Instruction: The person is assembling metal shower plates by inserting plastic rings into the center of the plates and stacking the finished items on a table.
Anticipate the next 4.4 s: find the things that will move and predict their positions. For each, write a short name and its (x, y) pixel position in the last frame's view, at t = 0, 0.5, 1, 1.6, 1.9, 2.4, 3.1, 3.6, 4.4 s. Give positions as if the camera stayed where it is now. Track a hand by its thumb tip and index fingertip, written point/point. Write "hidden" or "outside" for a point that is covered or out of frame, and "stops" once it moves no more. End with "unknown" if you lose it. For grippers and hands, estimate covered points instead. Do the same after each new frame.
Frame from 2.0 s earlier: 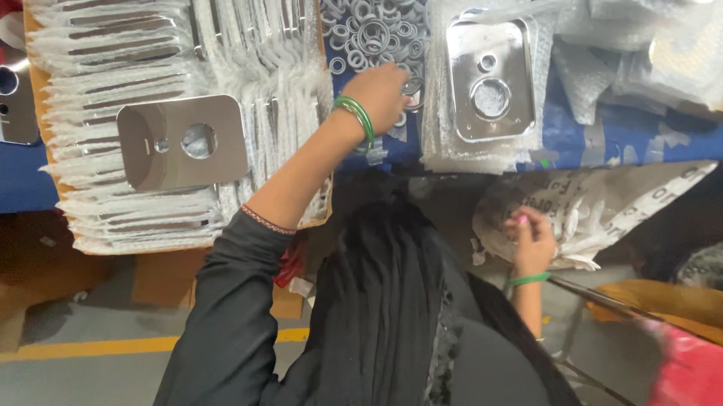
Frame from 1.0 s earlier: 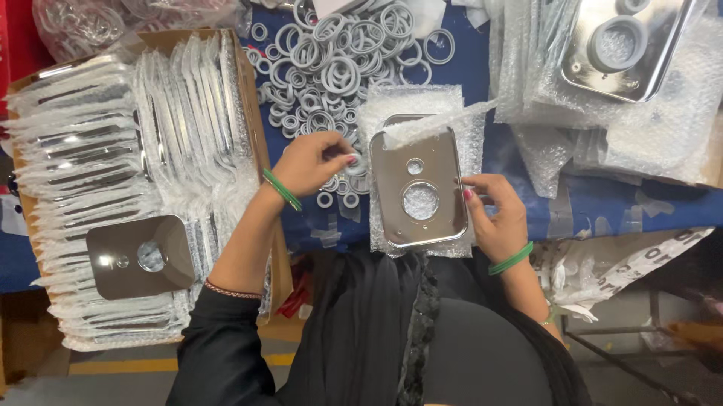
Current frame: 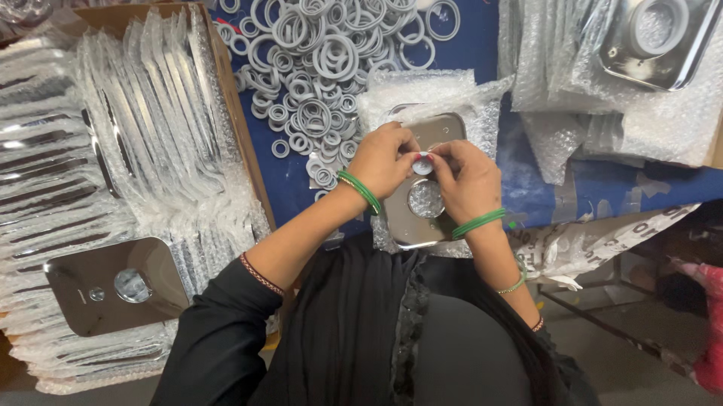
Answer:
chrome shower plate: (425, 180) (422, 186) (416, 184) (411, 191) (406, 193) (415, 180) stops
small grey plastic ring: (423, 164) (419, 166) (414, 166) (411, 172) (407, 174) (412, 159) (415, 158) (413, 166) (411, 163)
large grey plastic ring: hidden hidden hidden hidden (417, 25) (425, 190) (419, 196) stops
left hand: (418, 157)/(412, 155) (411, 159)/(405, 155) (406, 167)/(404, 148) (408, 172)/(403, 161) (413, 177)/(400, 165) (416, 177)/(400, 170) (411, 180)/(405, 175) (409, 189)/(403, 183) (399, 199)/(408, 173)
right hand: (433, 156)/(437, 152) (426, 158)/(435, 156) (420, 168)/(424, 154) (413, 17)/(416, 0) (412, 7)/outside (440, 182)/(429, 164) (435, 184)/(438, 178) (435, 191)/(442, 188) (431, 207)/(428, 181)

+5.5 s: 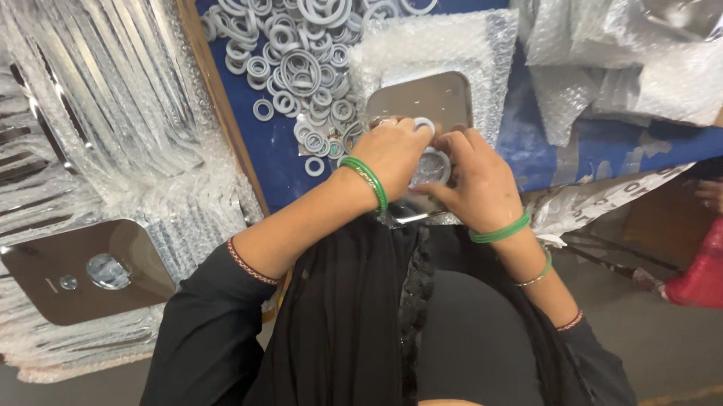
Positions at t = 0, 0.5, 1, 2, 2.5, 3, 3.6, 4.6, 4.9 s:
chrome shower plate: (423, 144) (433, 141) (448, 138) outside outside outside stops
chrome shower plate: hidden hidden hidden (440, 142) (436, 151) (428, 142) (425, 131) (424, 133) (420, 136)
small grey plastic ring: (423, 127) (433, 124) (449, 119) outside outside outside stops
large grey plastic ring: (428, 169) (437, 166) (451, 161) outside outside outside stops
large grey plastic ring: hidden hidden hidden outside outside outside (423, 155) stops
bubble wrap sheet: (430, 118) (430, 118) (448, 123) outside outside outside stops
left hand: (416, 170)/(423, 142) (410, 51)/(392, 16) (396, 56)/(388, 45) (421, 97)/(418, 47) (423, 107)/(417, 94) (425, 130)/(421, 115) (423, 144)/(412, 127) (412, 133)/(416, 134) (407, 144)/(411, 136)
right hand: (422, 190)/(440, 151) (481, 141)/(494, 135) (495, 134)/(516, 120) outside outside outside (448, 140)/(447, 126) (434, 134)/(452, 131) (444, 152)/(447, 138)

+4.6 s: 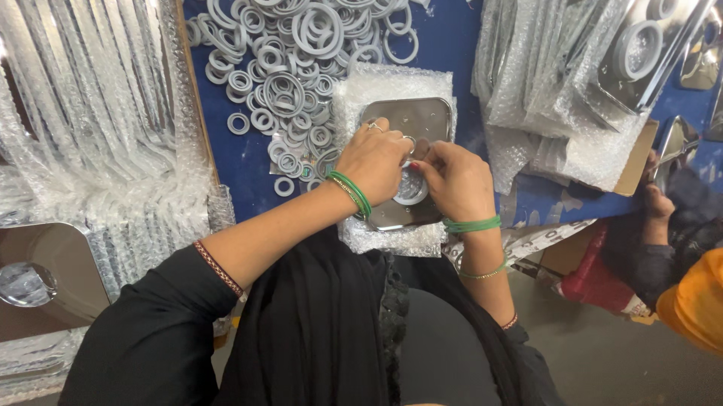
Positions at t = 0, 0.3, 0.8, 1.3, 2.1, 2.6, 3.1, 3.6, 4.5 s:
chrome shower plate: (407, 164) (403, 166) (408, 165) (408, 163) (409, 166) (409, 160) (414, 163) (438, 195) (442, 178)
large grey plastic ring: (408, 184) (405, 185) (407, 186) (406, 184) (399, 190) (406, 185) (416, 184) (442, 214) (443, 197)
left hand: (396, 162)/(399, 164) (390, 172)/(394, 165) (390, 183)/(402, 151) (390, 174)/(401, 152) (372, 84)/(364, 81) (310, 69)/(306, 67) (298, 55)/(299, 61) (443, 169)/(447, 159) (439, 162)/(446, 143)
right hand: (416, 165)/(431, 165) (424, 181)/(428, 170) (427, 196)/(429, 176) (423, 194)/(429, 176) (408, 194)/(424, 169) (413, 198)/(429, 169) (422, 201)/(437, 169) (448, 159)/(450, 137) (461, 157)/(463, 148)

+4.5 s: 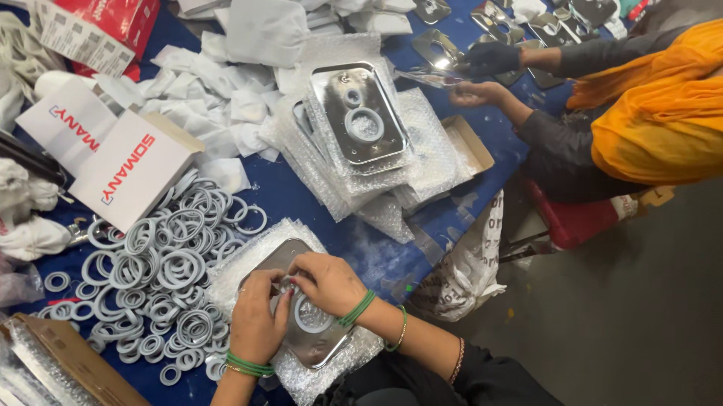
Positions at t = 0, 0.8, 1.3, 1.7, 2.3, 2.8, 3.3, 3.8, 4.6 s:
chrome shower plate: (297, 302) (302, 303) (303, 301) (300, 303) (304, 306) (315, 303) (316, 305) (321, 301) (314, 306)
large grey plastic ring: (312, 312) (309, 313) (309, 311) (308, 312) (313, 317) (311, 324) (315, 325) (331, 316) (320, 325)
small grey plastic ring: (286, 284) (284, 285) (286, 283) (287, 285) (288, 291) (286, 300) (292, 300) (306, 292) (304, 298)
bubble wrap sheet: (294, 307) (294, 307) (294, 307) (294, 307) (294, 307) (294, 307) (294, 307) (318, 304) (314, 306)
left hand: (288, 292)/(281, 277) (284, 290)/(281, 284) (290, 294)/(279, 282) (289, 295)/(277, 283) (280, 300)/(282, 288) (257, 293)/(252, 279) (258, 299)/(257, 284) (245, 287)/(229, 280) (257, 301)/(252, 273)
right hand: (295, 280)/(292, 272) (288, 282)/(291, 276) (293, 286)/(289, 274) (296, 288)/(288, 273) (295, 299)/(287, 282) (296, 310)/(276, 298) (291, 309)/(283, 292) (343, 277)/(348, 267) (334, 282)/(330, 244)

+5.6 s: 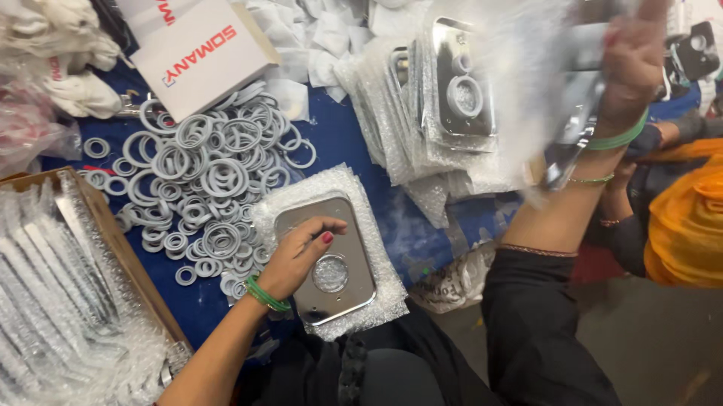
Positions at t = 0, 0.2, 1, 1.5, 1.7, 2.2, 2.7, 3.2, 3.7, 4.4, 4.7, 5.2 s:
chrome shower plate: (576, 107) (618, 93) (507, 144) stops
chrome shower plate: (325, 259) (325, 259) (324, 259) (323, 261) (322, 261) (338, 256) (335, 257) (331, 245) stops
large grey plastic ring: hidden hidden hidden hidden hidden hidden (258, 146) (340, 268) stops
bubble wrap sheet: (542, 96) (603, 96) (496, 180) stops
left hand: (330, 236)/(343, 227) (334, 237)/(344, 228) (343, 244)/(339, 237) (339, 243)/(336, 236) (340, 242)/(336, 233) (347, 224)/(350, 218) (337, 224)/(343, 214) (336, 217)/(330, 217) (336, 248)/(332, 242) (337, 249)/(335, 244) (338, 254)/(340, 248) (347, 261)/(333, 233)
right hand: (607, 51)/(616, 3) (571, 98)/(576, 65) (532, 108)/(547, 89) (400, 140)/(387, 134) (301, 162)/(286, 151) (247, 164)/(240, 148) (258, 140)/(256, 133) (352, 256)/(345, 245) (347, 252)/(344, 246) (344, 251)/(347, 247) (353, 267)/(341, 250) (352, 273)/(336, 249)

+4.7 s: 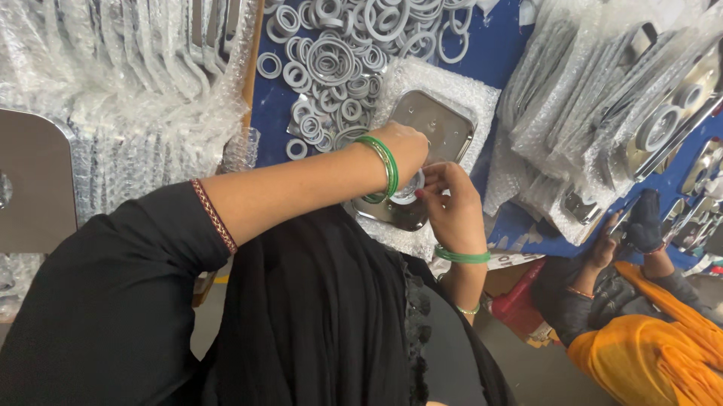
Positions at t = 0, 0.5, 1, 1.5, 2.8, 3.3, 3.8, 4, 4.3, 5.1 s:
left hand: (404, 170)/(408, 167) (402, 181)/(412, 148) (395, 191)/(405, 161) (405, 187)/(411, 156) outside/(452, 18) (460, 24)/(455, 50) (429, 132)/(434, 119) (426, 139)/(426, 131) (424, 143)/(423, 131) (417, 137)/(420, 127)
right hand: (419, 194)/(425, 172) (415, 199)/(425, 168) (409, 198)/(423, 162) (408, 198)/(420, 162) (324, 172)/(317, 162) (343, 196)/(342, 186) (429, 156)/(430, 147) (439, 144)/(444, 137) (434, 139)/(438, 135) (438, 144)/(442, 144)

